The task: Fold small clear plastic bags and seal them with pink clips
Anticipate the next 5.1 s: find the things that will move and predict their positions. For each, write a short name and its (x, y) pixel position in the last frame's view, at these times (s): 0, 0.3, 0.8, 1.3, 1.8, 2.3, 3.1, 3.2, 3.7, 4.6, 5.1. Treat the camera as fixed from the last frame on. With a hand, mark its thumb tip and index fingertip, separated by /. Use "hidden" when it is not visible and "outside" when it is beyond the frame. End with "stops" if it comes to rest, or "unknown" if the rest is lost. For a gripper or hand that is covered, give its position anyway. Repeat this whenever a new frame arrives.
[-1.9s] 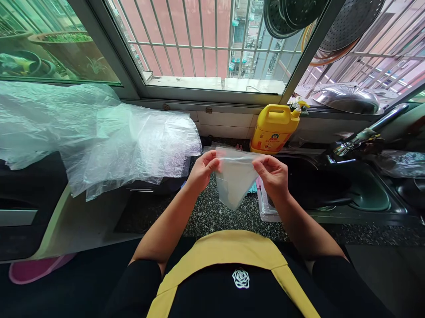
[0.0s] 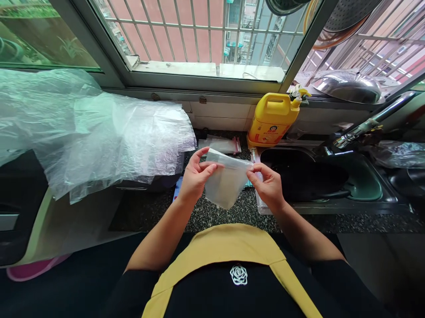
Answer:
small clear plastic bag: (226, 178) (228, 175) (228, 180) (234, 182) (224, 172) (225, 178) (237, 174) (236, 172) (234, 174) (239, 184) (240, 184)
left hand: (219, 164)/(209, 150) (217, 165)/(208, 151) (214, 167)/(211, 162) (238, 172)/(237, 172) (225, 157)/(222, 162) (200, 174)/(200, 174) (231, 162)/(231, 166) (231, 164)/(231, 166) (227, 168)/(229, 169) (231, 172)/(232, 171) (239, 175)/(239, 178)
right hand: (247, 172)/(248, 174) (250, 169)/(251, 171) (248, 168)/(250, 171) (241, 167)/(242, 165) (241, 182)/(244, 185) (235, 172)/(236, 176) (242, 169)/(243, 163) (242, 164)/(244, 165) (247, 164)/(247, 166) (259, 168)/(258, 167) (261, 167)/(253, 164)

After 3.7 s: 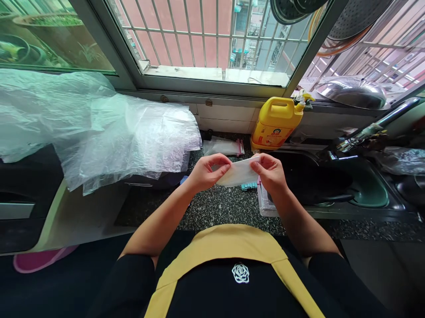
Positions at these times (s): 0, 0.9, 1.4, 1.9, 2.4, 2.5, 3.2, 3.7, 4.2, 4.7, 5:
small clear plastic bag: (238, 172) (242, 181) (244, 181) (235, 191) (233, 190) (233, 190) (233, 195) (227, 190) (223, 177) (227, 183) (226, 181)
left hand: (232, 166)/(233, 167) (235, 169)/(236, 168) (243, 172)/(243, 175) (253, 175)/(252, 179) (255, 164)/(255, 158) (253, 163)/(255, 158) (253, 171)/(252, 163) (239, 159)/(237, 163) (220, 154)/(219, 157) (236, 163)/(232, 166) (230, 157)/(225, 163)
right hand: (251, 162)/(251, 165) (263, 166)/(261, 166) (264, 165)/(256, 163) (262, 157)/(250, 167) (243, 157)/(240, 165) (241, 159)/(240, 165) unknown

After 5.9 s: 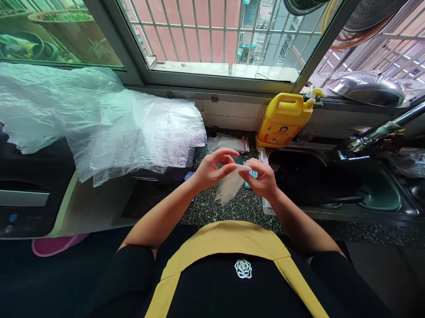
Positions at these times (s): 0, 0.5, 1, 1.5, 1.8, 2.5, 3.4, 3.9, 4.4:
small clear plastic bag: (230, 185) (233, 184) (233, 190) (231, 193) (233, 193) (232, 197) (236, 189) (236, 189) (236, 184)
left hand: (238, 169)/(239, 161) (240, 177)/(237, 182) (237, 186)/(235, 190) (234, 205)/(235, 190) (231, 202)/(232, 203) (237, 193)/(238, 195) (231, 200)/(230, 193) (242, 180)/(243, 182) (238, 177)/(236, 183)
right hand: (239, 170)/(243, 178) (241, 175)/(242, 172) (241, 175)/(244, 174) (241, 188)/(242, 194) (241, 186)/(242, 191) (236, 189)/(238, 191) (238, 172)/(243, 179) (238, 175)/(240, 174) (238, 196)/(237, 199)

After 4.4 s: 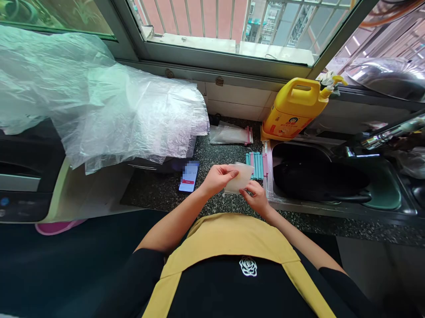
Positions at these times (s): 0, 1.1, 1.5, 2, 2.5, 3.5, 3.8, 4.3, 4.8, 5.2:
small clear plastic bag: (239, 178) (238, 184) (232, 187) (201, 186) (216, 187) (229, 186) (229, 188) (228, 188) (231, 192) (229, 188)
pink sealing clip: (253, 162) (253, 162) (253, 162) (253, 162) (253, 162) (236, 171) (235, 172) (238, 174) (245, 184) (242, 179)
left hand: (243, 172)/(239, 177) (237, 186)/(238, 188) (230, 184)/(232, 187) (200, 177)/(202, 176) (215, 177)/(217, 178) (235, 173)/(233, 175) (235, 175)/(234, 174) (236, 175)/(232, 175) (242, 179)/(237, 184) (238, 173)/(234, 178)
right hand: (239, 189)/(238, 193) (238, 178)/(241, 181) (239, 173)/(239, 175) (245, 165)/(251, 164) (248, 165)/(249, 165) (243, 177)/(243, 179) (244, 178)/(245, 178) (245, 178)/(245, 179) (238, 175)/(242, 179) (240, 186)/(243, 179)

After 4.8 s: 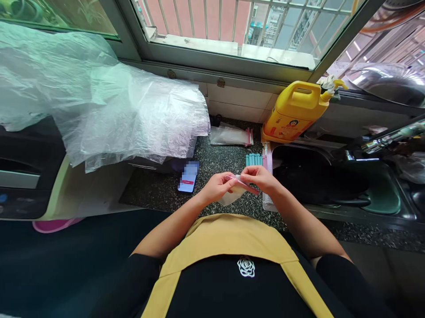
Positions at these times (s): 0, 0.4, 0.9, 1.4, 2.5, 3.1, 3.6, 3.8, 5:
pink sealing clip: (245, 185) (241, 180) (239, 177) (241, 172) (242, 177) (241, 176) (241, 177) (241, 177) (236, 178)
left hand: (242, 180)/(237, 185) (238, 174)/(234, 179) (241, 180)/(238, 180) (238, 174)/(237, 176) (236, 170)/(238, 178) (233, 170)/(235, 178) (233, 170)/(237, 177) (233, 170)/(236, 177) (224, 169)/(229, 176)
right hand: (238, 176)/(242, 180) (240, 187)/(243, 180) (241, 184)/(245, 183) (247, 179)/(247, 179) (246, 181)/(243, 179) stops

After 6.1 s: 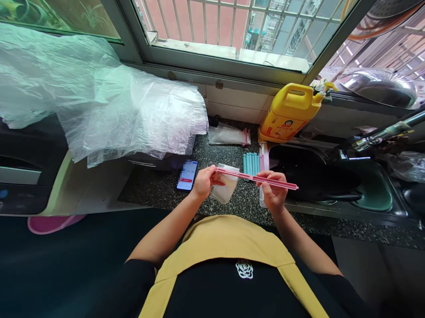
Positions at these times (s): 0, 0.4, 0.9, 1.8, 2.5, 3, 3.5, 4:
small clear plastic bag: (225, 185) (225, 186) (227, 185) (229, 189) (229, 192) stops
pink sealing clip: (255, 178) (256, 180) (255, 180) (248, 182) (270, 170) (255, 182) (252, 183) (246, 184)
left hand: (217, 164)/(220, 171) (220, 167)/(222, 173) (230, 179)/(226, 176) (230, 186)/(227, 174) (231, 181)/(229, 183) (233, 178)/(231, 181) (230, 178)/(227, 178) (229, 179)/(225, 179)
right hand: (262, 181)/(267, 180) (251, 182)/(251, 179) (250, 181)/(249, 180) (245, 185)/(245, 184) (262, 172)/(263, 169) (251, 182)/(250, 181) (249, 184)/(247, 183) (249, 190)/(246, 180)

